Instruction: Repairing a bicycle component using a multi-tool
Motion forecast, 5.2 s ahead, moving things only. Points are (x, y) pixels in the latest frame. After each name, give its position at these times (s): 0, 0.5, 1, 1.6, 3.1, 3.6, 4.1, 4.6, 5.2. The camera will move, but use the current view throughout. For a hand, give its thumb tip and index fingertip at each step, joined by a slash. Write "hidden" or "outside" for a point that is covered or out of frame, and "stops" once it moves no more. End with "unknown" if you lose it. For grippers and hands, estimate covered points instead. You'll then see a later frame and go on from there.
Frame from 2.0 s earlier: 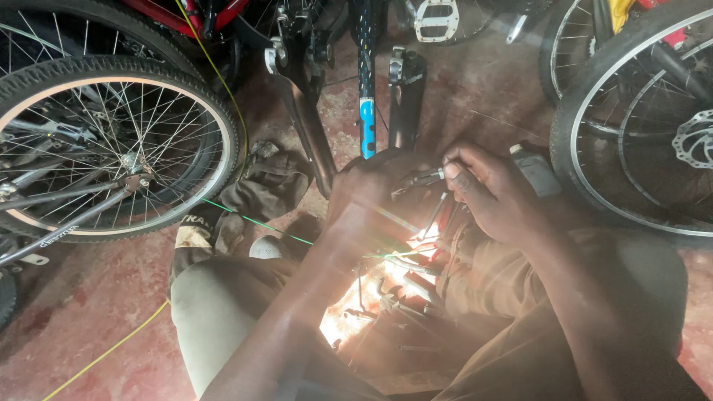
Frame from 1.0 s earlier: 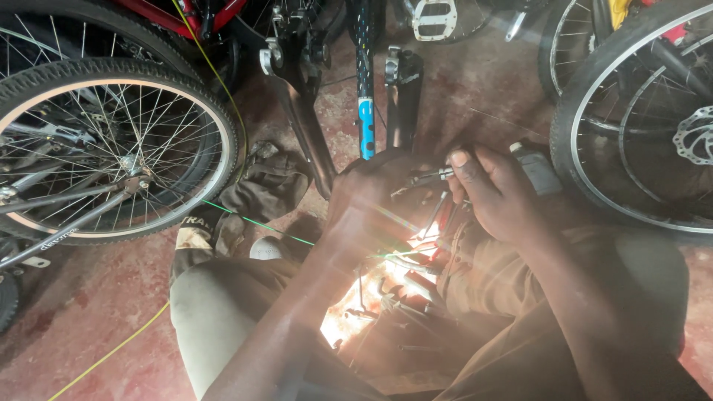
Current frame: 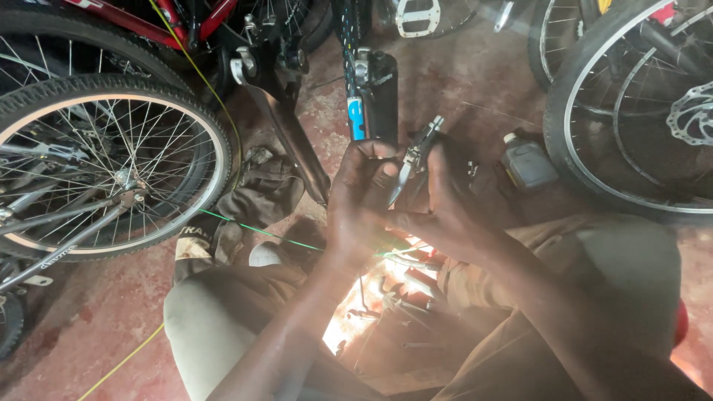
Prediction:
silver bicycle brake lever: (413, 159) (421, 175) (424, 174) (414, 188) (410, 201) (414, 191) (408, 203) (405, 209) (397, 197)
left hand: (391, 158)/(387, 152) (402, 179)/(407, 165) (405, 166)/(401, 146) (404, 164)/(397, 161) (421, 177)/(396, 148) (435, 227)/(428, 164) (416, 199)/(415, 166) (412, 209)/(418, 183) (389, 175)/(379, 161)
right hand: (381, 225)/(416, 170) (408, 194)/(420, 194) (399, 204)/(417, 189) (394, 211)/(426, 205) (390, 219)/(425, 217) (402, 217)/(430, 202) (406, 227)/(425, 222) (398, 237)/(404, 215) (399, 225)/(398, 185)

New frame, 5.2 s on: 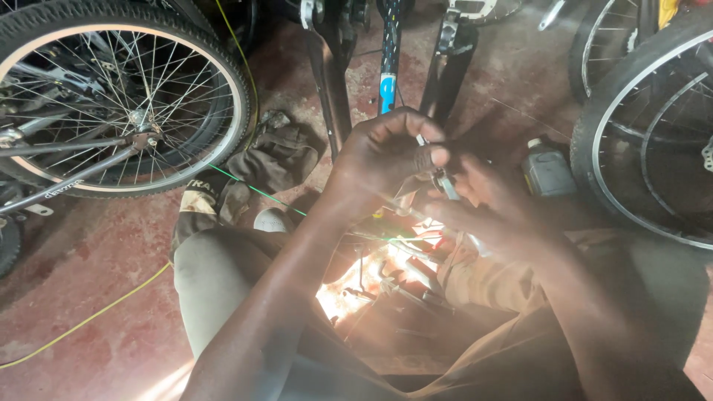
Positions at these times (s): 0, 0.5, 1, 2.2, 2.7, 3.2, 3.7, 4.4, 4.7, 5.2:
silver bicycle brake lever: (443, 182) (463, 178) (456, 158) (463, 188) (461, 192) (451, 198) (441, 184) (445, 128) (391, 145) (362, 141)
folding hex-key multi-tool: hidden hidden hidden hidden hidden hidden hidden hidden (428, 248) (457, 187)
left hand: (442, 156)/(437, 141) (431, 148)/(435, 120) (436, 196)/(447, 162) (450, 189)/(448, 183) (441, 217)/(450, 183) (423, 202)/(477, 168) (443, 186)/(452, 177) (426, 170)/(475, 104) (375, 179)/(422, 120) (366, 195)/(388, 121)
right hand: (440, 211)/(440, 171) (486, 195)/(424, 164) (458, 158)/(463, 143) (492, 153)/(502, 159) (454, 177)/(453, 184) (455, 248)/(449, 255) (443, 252)/(437, 259) (407, 209)/(412, 216) (402, 217)/(414, 219) (453, 185)/(461, 173)

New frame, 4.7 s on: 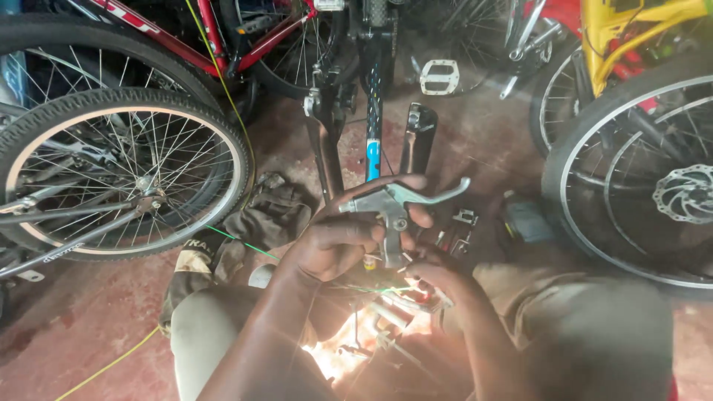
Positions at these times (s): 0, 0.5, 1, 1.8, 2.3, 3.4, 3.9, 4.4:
silver bicycle brake lever: (390, 205) (363, 202) (398, 221) (392, 224) (406, 230) (429, 230) (419, 234) (424, 232)
folding hex-key multi-tool: (432, 285) (454, 237) (466, 254) (468, 262) (494, 251) (495, 260) (472, 259) (480, 257)
left hand: (375, 237)/(418, 180) (367, 252)/(387, 183) (408, 247)/(422, 193) (434, 253)/(407, 196) (425, 243)/(423, 206) (431, 229)/(451, 205) (440, 278)/(449, 219) (432, 280)/(448, 217)
right hand: (406, 254)/(419, 255) (450, 236)/(458, 224) (447, 258)/(456, 224) (437, 275)/(446, 214) (474, 265)/(493, 230) (491, 247)/(512, 224) (445, 263)/(467, 235) (453, 267)/(465, 237)

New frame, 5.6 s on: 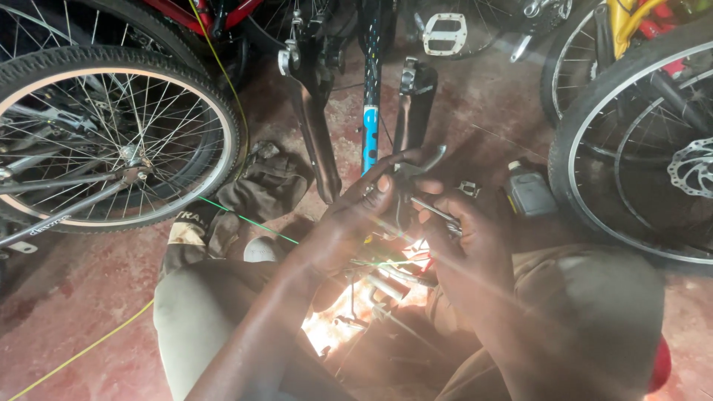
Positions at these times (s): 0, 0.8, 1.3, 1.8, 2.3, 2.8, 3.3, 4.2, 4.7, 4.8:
silver bicycle brake lever: (403, 184) (436, 205) (434, 216) (438, 221) (404, 212) (390, 206) (434, 199) (448, 192) (454, 190) (456, 194)
folding hex-key multi-tool: (450, 225) (479, 278) (481, 287) (476, 292) (452, 251) (445, 239) (467, 249) (461, 277) (445, 273) (447, 269)
left hand: (386, 176)/(418, 153) (402, 251)/(435, 159) (423, 249)/(449, 177) (440, 256)/(459, 179) (442, 213)/(427, 182) (420, 208)/(417, 203) (431, 246)/(437, 184) (454, 235)/(440, 182) (440, 213)/(437, 182) (441, 219)/(437, 190)
right hand: (429, 215)/(425, 216) (462, 231)/(444, 229) (455, 233)/(455, 252) (453, 233)/(451, 243) (424, 233)/(425, 229) (415, 222)/(419, 220) (452, 213)/(450, 208) (470, 222)/(457, 214) (454, 206)/(459, 222) (453, 211)/(456, 217)

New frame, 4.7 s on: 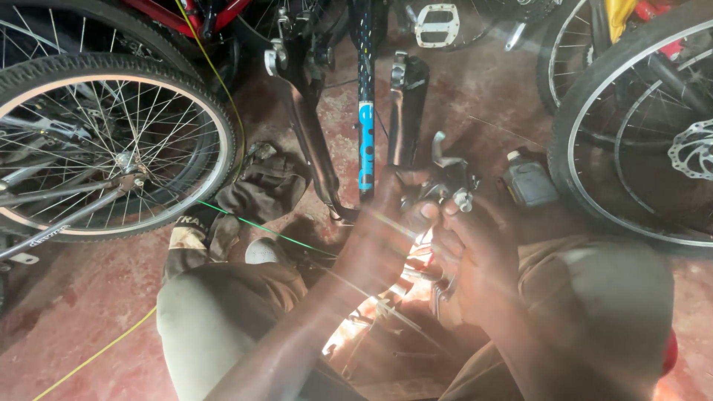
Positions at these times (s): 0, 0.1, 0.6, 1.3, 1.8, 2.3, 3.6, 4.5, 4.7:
silver bicycle brake lever: (448, 184) (450, 188) (423, 187) (431, 176) (445, 195) (454, 215) (431, 181) (445, 190) (440, 181)
folding hex-key multi-tool: (443, 267) (444, 264) (455, 239) (452, 275) (478, 290) (496, 303) (460, 282) (457, 270) (459, 251)
left hand: (435, 208)/(430, 177) (436, 213)/(431, 185) (410, 202)/(420, 186) (405, 180)/(419, 171) (418, 192)/(438, 172) (426, 209)/(448, 194) (410, 177)/(426, 177) (428, 187)/(447, 194) (425, 177)/(436, 199)
right hand: (449, 200)/(455, 215) (448, 205)/(452, 211) (428, 208)/(439, 219) (451, 205)/(450, 228) (465, 209)/(457, 224) (470, 226)/(466, 244) (451, 201)/(444, 220) (444, 206)/(445, 225) (435, 203)/(427, 208)

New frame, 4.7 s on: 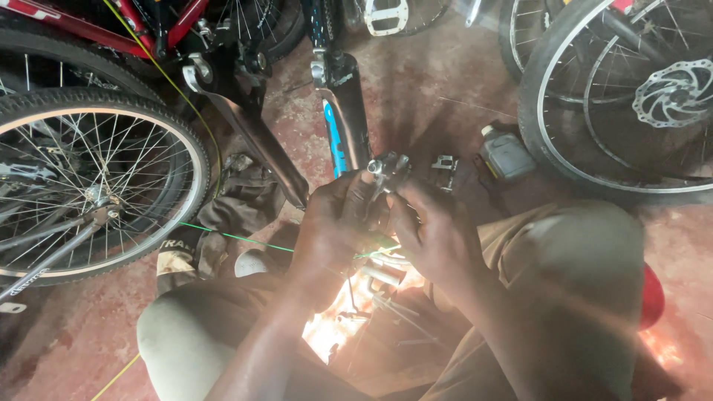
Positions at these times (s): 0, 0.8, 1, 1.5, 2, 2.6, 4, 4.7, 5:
silver bicycle brake lever: (388, 174) (348, 154) (354, 160) (370, 203) (381, 208) (368, 193) (343, 163) (349, 163) (352, 161)
folding hex-key multi-tool: (421, 239) (388, 242) (395, 232) (419, 229) (425, 243) (417, 232) (404, 243) (398, 261) (397, 216)
left hand: (372, 171)/(388, 191) (325, 149)/(340, 182) (330, 154)/(341, 189) (350, 209)/(353, 210) (373, 214)/(380, 193) (356, 184)/(367, 194) (330, 173)/(351, 162) (335, 180)/(351, 156) (335, 186)/(358, 158)
right hand: (390, 196)/(385, 201) (392, 202)/(353, 231) (389, 200)/(373, 230) (394, 246)/(386, 237) (409, 247)/(406, 237) (392, 254)/(404, 215) (388, 226)/(352, 197) (385, 247)/(361, 228) (400, 229)/(389, 179)

